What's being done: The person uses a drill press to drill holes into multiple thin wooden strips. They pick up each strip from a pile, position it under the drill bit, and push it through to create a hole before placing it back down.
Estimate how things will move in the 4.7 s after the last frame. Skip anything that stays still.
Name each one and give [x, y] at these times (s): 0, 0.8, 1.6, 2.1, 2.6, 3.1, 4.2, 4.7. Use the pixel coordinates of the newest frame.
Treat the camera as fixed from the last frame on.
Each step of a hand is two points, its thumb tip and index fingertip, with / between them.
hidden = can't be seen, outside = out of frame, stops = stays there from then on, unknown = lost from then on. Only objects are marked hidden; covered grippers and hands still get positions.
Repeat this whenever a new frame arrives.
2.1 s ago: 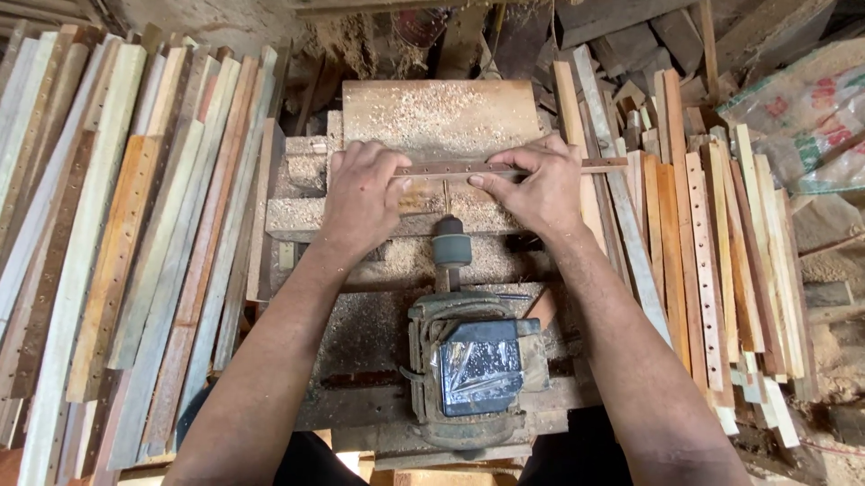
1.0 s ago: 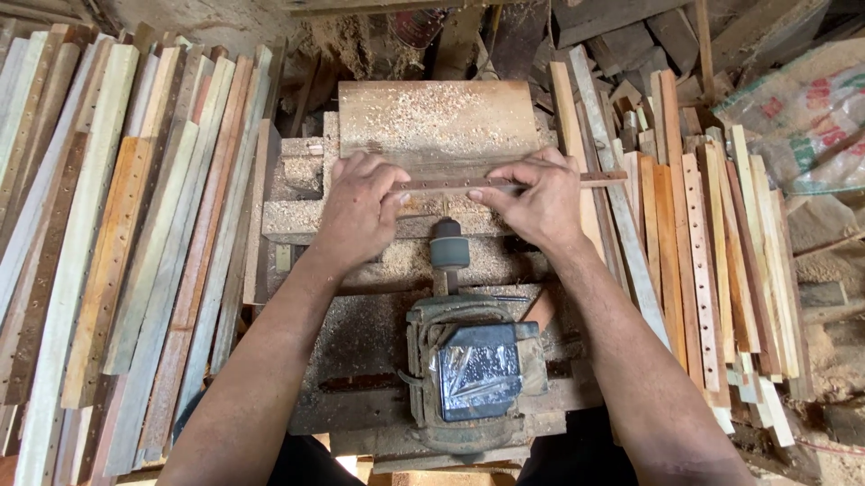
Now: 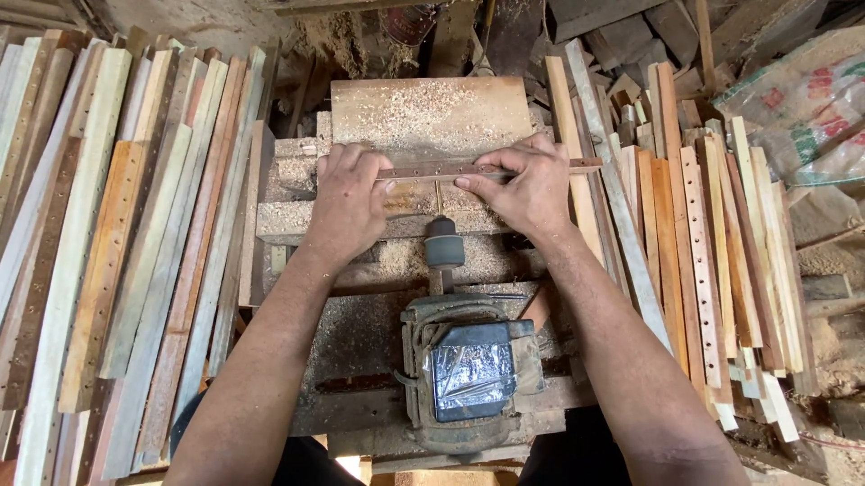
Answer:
brown wooden strip with a pale side and drilled holes: [464, 170] [461, 184] [449, 169] [450, 176] [443, 168] [438, 172] [433, 168] [412, 173]
right hand: [462, 174]/[483, 167] [466, 191]/[484, 181] [465, 175]/[484, 167] [464, 177]/[485, 173] [470, 174]/[490, 163] [465, 174]/[485, 169] [463, 166]/[478, 162] [465, 175]/[476, 165]

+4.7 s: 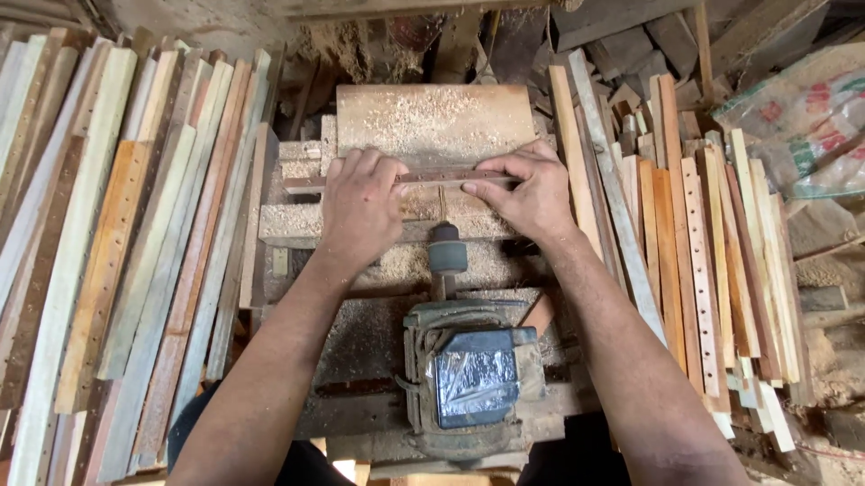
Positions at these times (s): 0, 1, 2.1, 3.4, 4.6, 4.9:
brown wooden strip with a pale side and drilled holes: [416, 178] [417, 188] [394, 182] [372, 182] [351, 178] [350, 182]

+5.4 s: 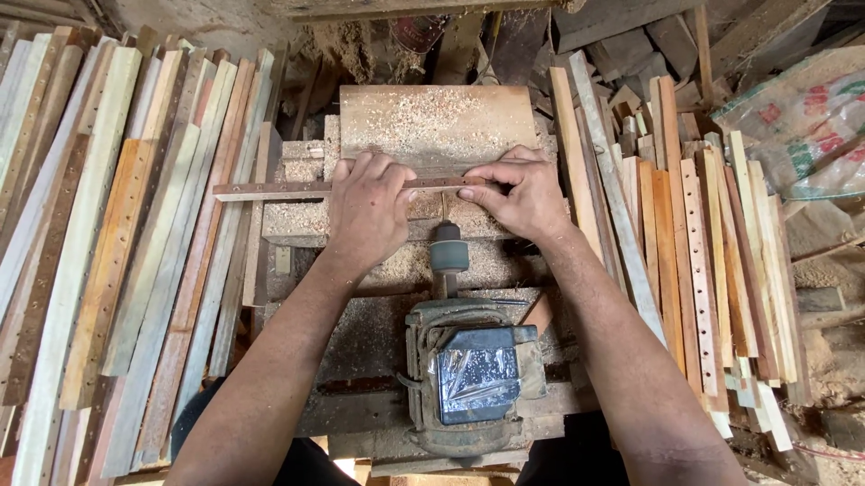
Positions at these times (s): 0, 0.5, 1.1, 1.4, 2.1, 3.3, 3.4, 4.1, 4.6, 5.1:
brown wooden strip with a pale side and drilled holes: [351, 188] [341, 182] [330, 185] [329, 187] [327, 196] [100, 278] [97, 265] hidden hidden hidden
left hand: [413, 185]/[410, 185] [398, 181]/[397, 176] [409, 183]/[411, 177] [411, 184]/[412, 180] [411, 195]/[413, 190] [95, 297]/[46, 307] [93, 295]/[55, 299] [586, 238]/[580, 227] [681, 308]/[687, 279] [711, 307]/[724, 267]
right hand: [463, 187]/[469, 178] [467, 187]/[469, 172] [462, 186]/[463, 172] [461, 187]/[462, 173] [460, 192]/[458, 178] [77, 234]/[91, 227] [89, 240]/[99, 231] [584, 230]/[584, 222] [706, 276]/[721, 272] [744, 278]/[747, 276]

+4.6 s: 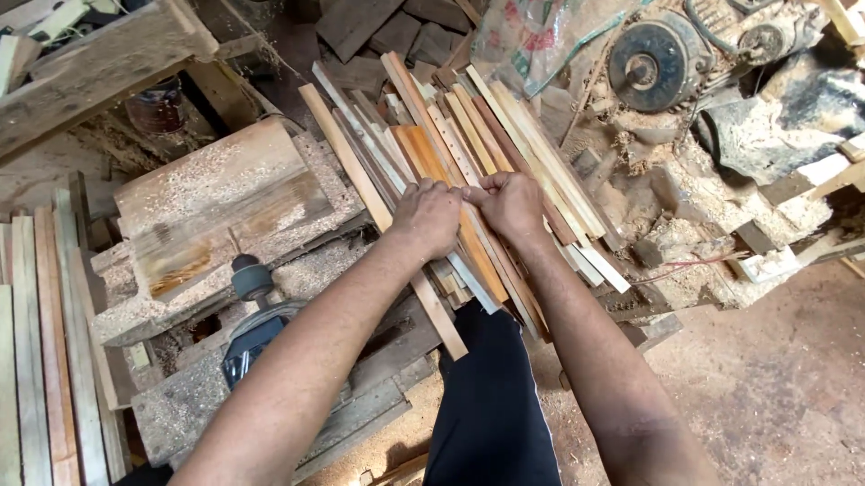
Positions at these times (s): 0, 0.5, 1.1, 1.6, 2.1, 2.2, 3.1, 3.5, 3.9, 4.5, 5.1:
pale cream wooden strip: hidden hidden [434, 163] [262, 200] [230, 211] [241, 206] [276, 193] [276, 194] [277, 196] [270, 199] [266, 202]
left hand: [456, 229]/[454, 205] [465, 218]/[461, 184] [416, 179]/[414, 129] [239, 215]/[229, 203] [160, 250]/[165, 242] [175, 247]/[179, 238] [200, 240]/[201, 232] [201, 242]/[202, 235] [201, 244]/[201, 237] [197, 242]/[195, 235] [196, 245]/[194, 239]
right hand: [466, 195]/[480, 186] [502, 181]/[510, 177] [451, 171]/[447, 190] [279, 223]/[265, 192] [242, 221]/[230, 194] [228, 228]/[218, 204] [226, 226]/[229, 209] [222, 228]/[228, 213] [224, 229]/[230, 213] stops

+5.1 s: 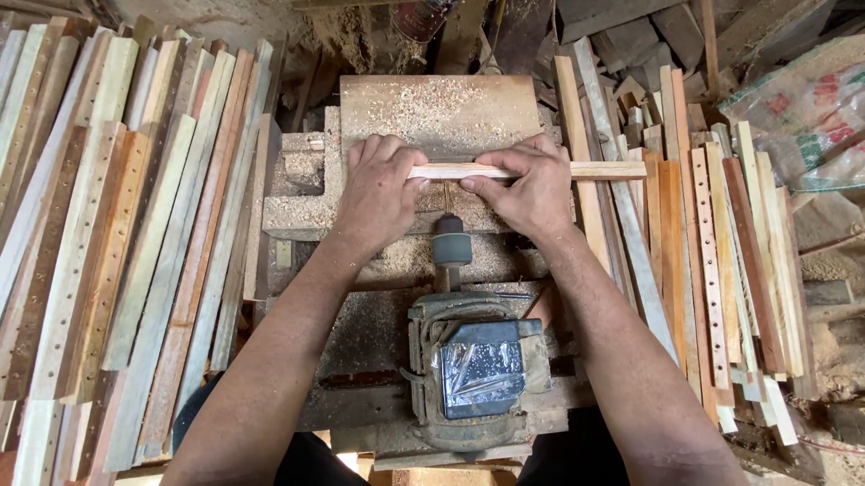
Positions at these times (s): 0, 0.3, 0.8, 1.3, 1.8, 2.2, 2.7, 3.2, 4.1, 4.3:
pale cream wooden strip: [523, 170] [523, 172] [504, 165] [503, 168] [486, 162] [482, 166] [482, 170] [463, 165] [461, 171] [453, 160]
left hand: [424, 177]/[423, 169] [424, 179]/[421, 171] [413, 174]/[417, 163] [414, 178]/[419, 169] [410, 176]/[415, 159] [415, 174]/[415, 165] [416, 176]/[416, 168] [412, 173]/[413, 163] [414, 174]/[412, 166] [398, 171]/[399, 162]

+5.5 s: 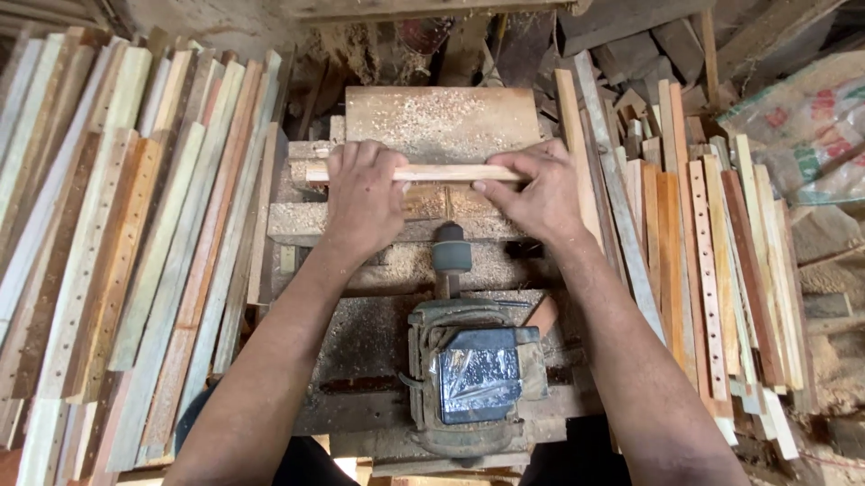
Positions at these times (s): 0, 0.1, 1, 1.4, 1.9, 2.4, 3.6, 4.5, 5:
pale cream wooden strip: [435, 171] [427, 173] [419, 181] [407, 170] [398, 178] [391, 178] [375, 182] [352, 182] [337, 175]
right hand: [478, 185]/[489, 168] [469, 184]/[482, 168] [465, 189]/[478, 174] [471, 184]/[483, 166] [462, 184]/[474, 171] [467, 183]/[479, 160] [464, 188]/[471, 171] [467, 184]/[473, 170] [463, 182]/[463, 165]

